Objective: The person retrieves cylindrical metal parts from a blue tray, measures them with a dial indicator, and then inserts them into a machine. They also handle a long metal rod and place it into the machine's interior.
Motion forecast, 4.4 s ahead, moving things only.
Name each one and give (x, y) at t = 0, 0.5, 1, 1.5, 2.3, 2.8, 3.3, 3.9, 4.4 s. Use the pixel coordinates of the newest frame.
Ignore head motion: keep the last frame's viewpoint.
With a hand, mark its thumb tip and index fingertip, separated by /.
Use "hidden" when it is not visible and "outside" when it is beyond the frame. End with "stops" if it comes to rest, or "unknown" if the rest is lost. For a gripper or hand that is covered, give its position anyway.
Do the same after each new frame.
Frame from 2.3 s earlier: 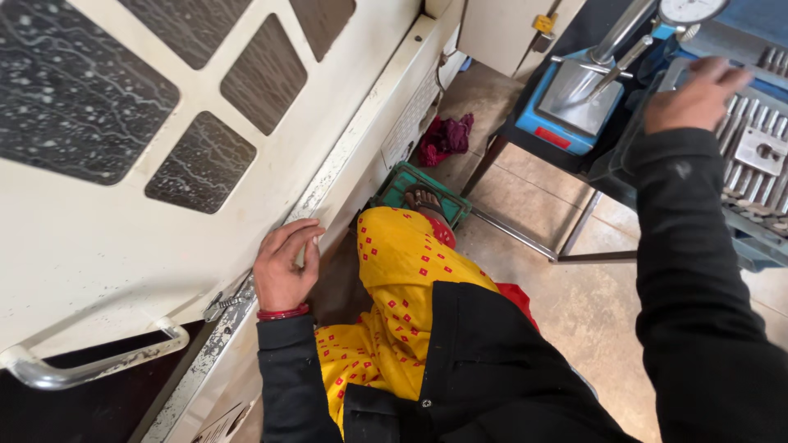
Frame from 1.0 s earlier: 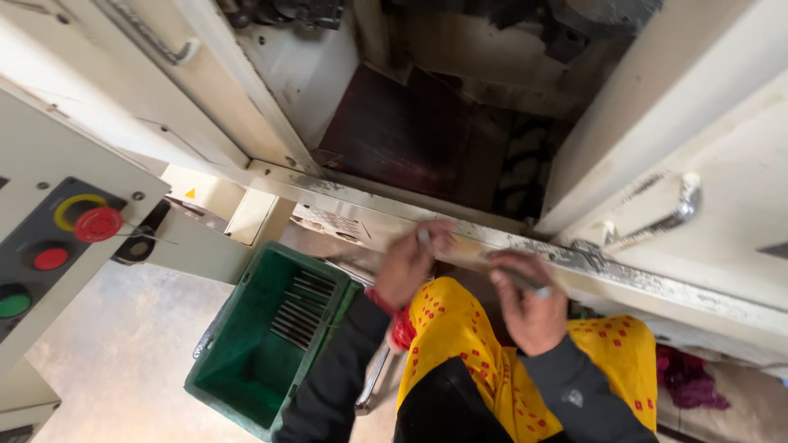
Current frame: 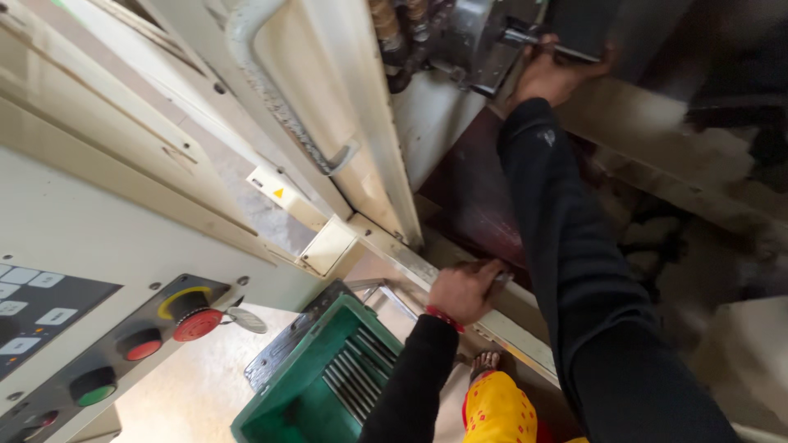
cylindrical steel rod: (497, 285) (504, 297) (508, 296) (504, 293) (506, 298) (504, 295) (499, 285) (604, 402) outside
cylindrical steel rod: (554, 48) hidden hidden hidden hidden hidden (541, 66) hidden hidden
left hand: (503, 280)/(502, 264) (508, 293)/(508, 272) (511, 288)/(510, 269) (510, 285)/(510, 268) (511, 289)/(511, 274) (509, 286)/(510, 276) (503, 281)/(500, 268) (605, 367)/(617, 371) outside

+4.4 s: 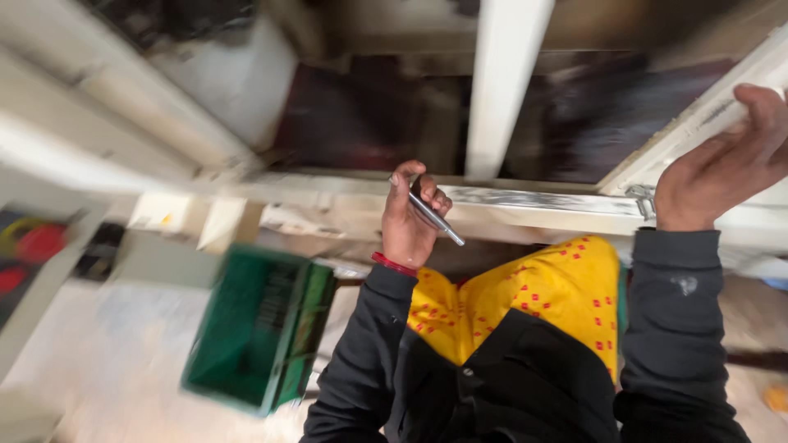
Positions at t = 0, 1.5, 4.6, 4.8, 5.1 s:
cream sliding machine door with windows, handle on its left edge: (733, 135) outside stops
cylindrical steel rod: (431, 214) (706, 179) hidden hidden outside
cylindrical steel rod: hidden outside (555, 209) stops
left hand: (395, 176)/(422, 172) outside (555, 204)/(562, 191) stops
right hand: (730, 130)/(734, 102) (701, 176)/(709, 172) unknown

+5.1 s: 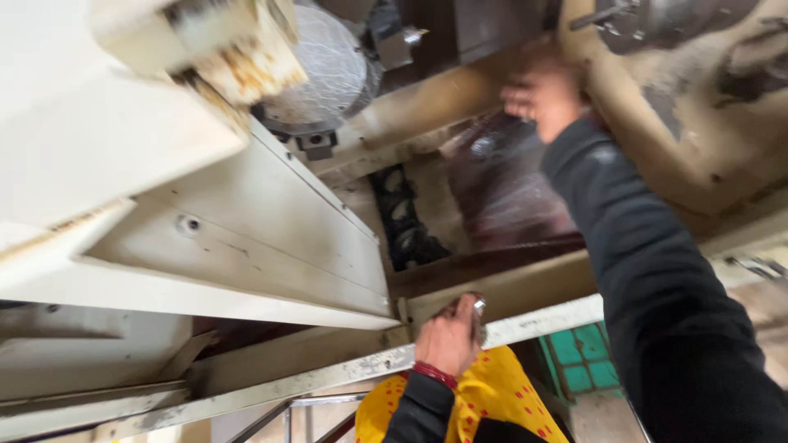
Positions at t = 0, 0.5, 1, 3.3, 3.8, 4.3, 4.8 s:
cream sliding machine door with windows, handle on its left edge: (757, 252) hidden hidden hidden hidden (410, 225) (438, 177)
cream sliding machine door with windows, handle on its right edge: hidden hidden hidden outside outside outside (47, 429)
cylindrical steel rod: (477, 320) (477, 324) (480, 318) outside outside (3, 384) (145, 374)
left hand: (475, 319)/(472, 301) (475, 322)/(473, 305) (477, 316)/(472, 301) outside outside (40, 380)/outside (180, 372)/(146, 349)
right hand: (542, 54)/(522, 62) (445, 22)/(439, 26) (520, 63)/(512, 65) unknown

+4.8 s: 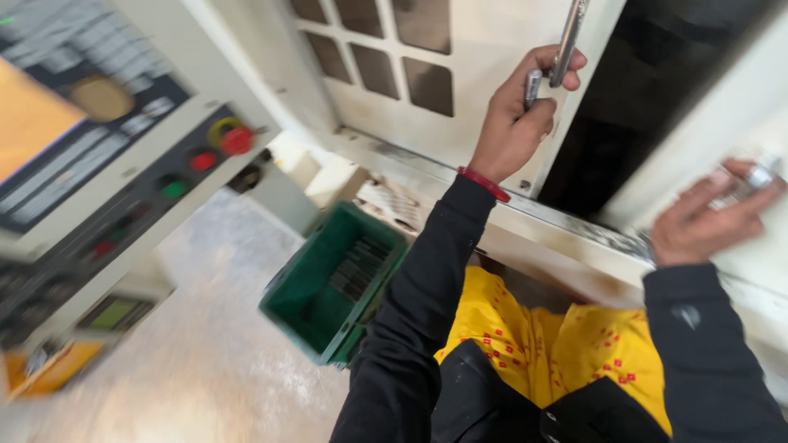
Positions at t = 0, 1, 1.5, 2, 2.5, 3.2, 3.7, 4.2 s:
cream sliding machine door with windows, handle on its left edge: (733, 160) outside outside stops
cream sliding machine door with windows, handle on its right edge: (462, 74) (528, 85) (623, 184) hidden hidden hidden hidden hidden
cylindrical steel rod: hidden hidden hidden outside outside outside outside (727, 434)
cylindrical steel rod: (532, 91) (656, 154) (678, 314) outside outside outside outside outside
left hand: (543, 111)/(571, 69) (680, 173)/(698, 106) (706, 277)/(701, 270) outside outside outside outside (697, 423)/(699, 427)
right hand: (720, 178)/(732, 170) (673, 197)/(726, 173) (685, 352)/(689, 331) outside outside outside outside outside

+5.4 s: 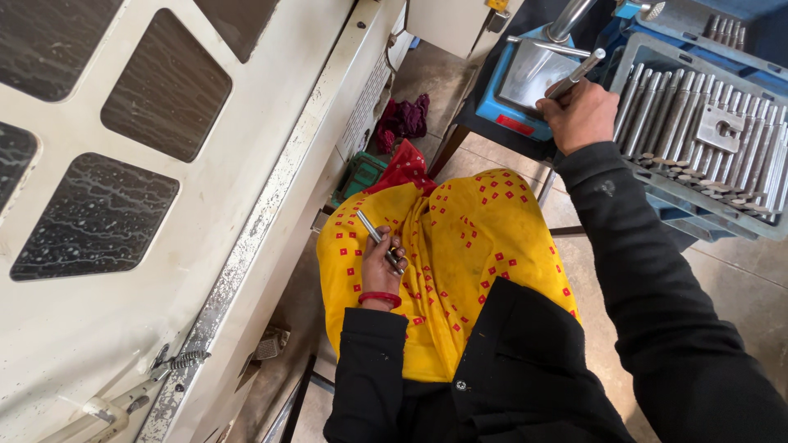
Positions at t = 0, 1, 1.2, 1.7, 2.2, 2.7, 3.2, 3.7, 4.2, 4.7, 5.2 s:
cylindrical steel rod: (380, 242) (379, 245) (378, 245) (378, 245) (377, 245) (378, 245) (387, 243) (388, 238) (401, 236) (469, 304) (464, 317)
cylindrical steel rod: (573, 76) (580, 52) (580, 49) (581, 47) (578, 46) (577, 48) (574, 57) (573, 63) (496, 179) (470, 277) (464, 286)
left hand: (385, 236)/(386, 230) (383, 238)/(385, 232) (383, 238)/(384, 232) (383, 238)/(384, 231) (382, 237)/(384, 231) (382, 238)/(384, 231) (385, 242)/(387, 233) (382, 242)/(386, 233) (391, 236)/(409, 230) (457, 297)/(463, 267) (457, 308)/(463, 279)
right hand: (541, 103)/(551, 100) (546, 79)/(569, 78) (546, 78)/(568, 78) (545, 76)/(566, 76) (546, 76)/(564, 73) (541, 80)/(563, 66) (577, 109)/(584, 116) (555, 89)/(588, 53) (482, 197)/(484, 189) (458, 290)/(452, 265) (457, 303)/(452, 278)

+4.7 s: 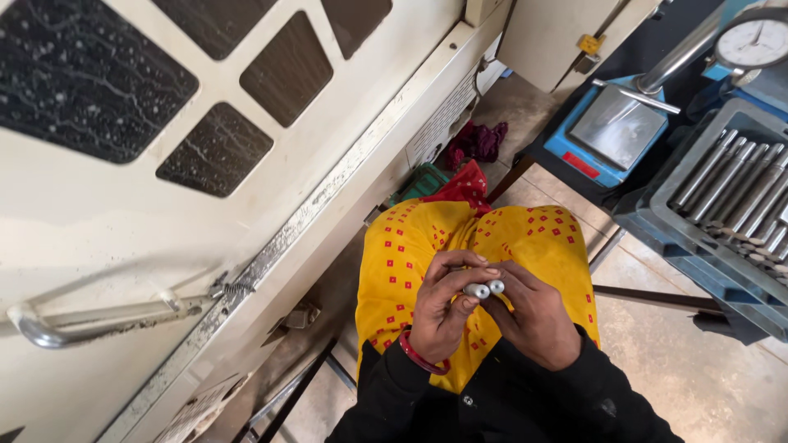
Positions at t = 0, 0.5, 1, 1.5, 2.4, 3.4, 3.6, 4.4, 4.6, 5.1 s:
cylindrical steel rod: (479, 292) (473, 296) (472, 303) (468, 310) (665, 128) (665, 130) (672, 121) (678, 104) (677, 103) (589, 171)
cylindrical steel rod: (496, 288) (488, 295) (431, 306) (418, 325) (431, 275) (426, 265) (426, 266) (424, 267) (425, 267) (436, 263)
left hand: (476, 297)/(490, 273) (474, 307)/(487, 284) (464, 316)/(468, 308) (463, 337)/(466, 315) (419, 260)/(436, 252) (416, 253)/(429, 250) (417, 254)/(429, 251) (414, 254)/(427, 253) (414, 255)/(428, 253) (425, 255)/(441, 241)
right hand: (482, 299)/(482, 273) (478, 310)/(479, 285) (488, 296)/(465, 272) (462, 307)/(444, 271) (641, 136)/(649, 130) (632, 142)/(645, 140) (636, 137)/(648, 133) (638, 122)/(651, 122) (639, 122)/(653, 121) (589, 179)/(575, 181)

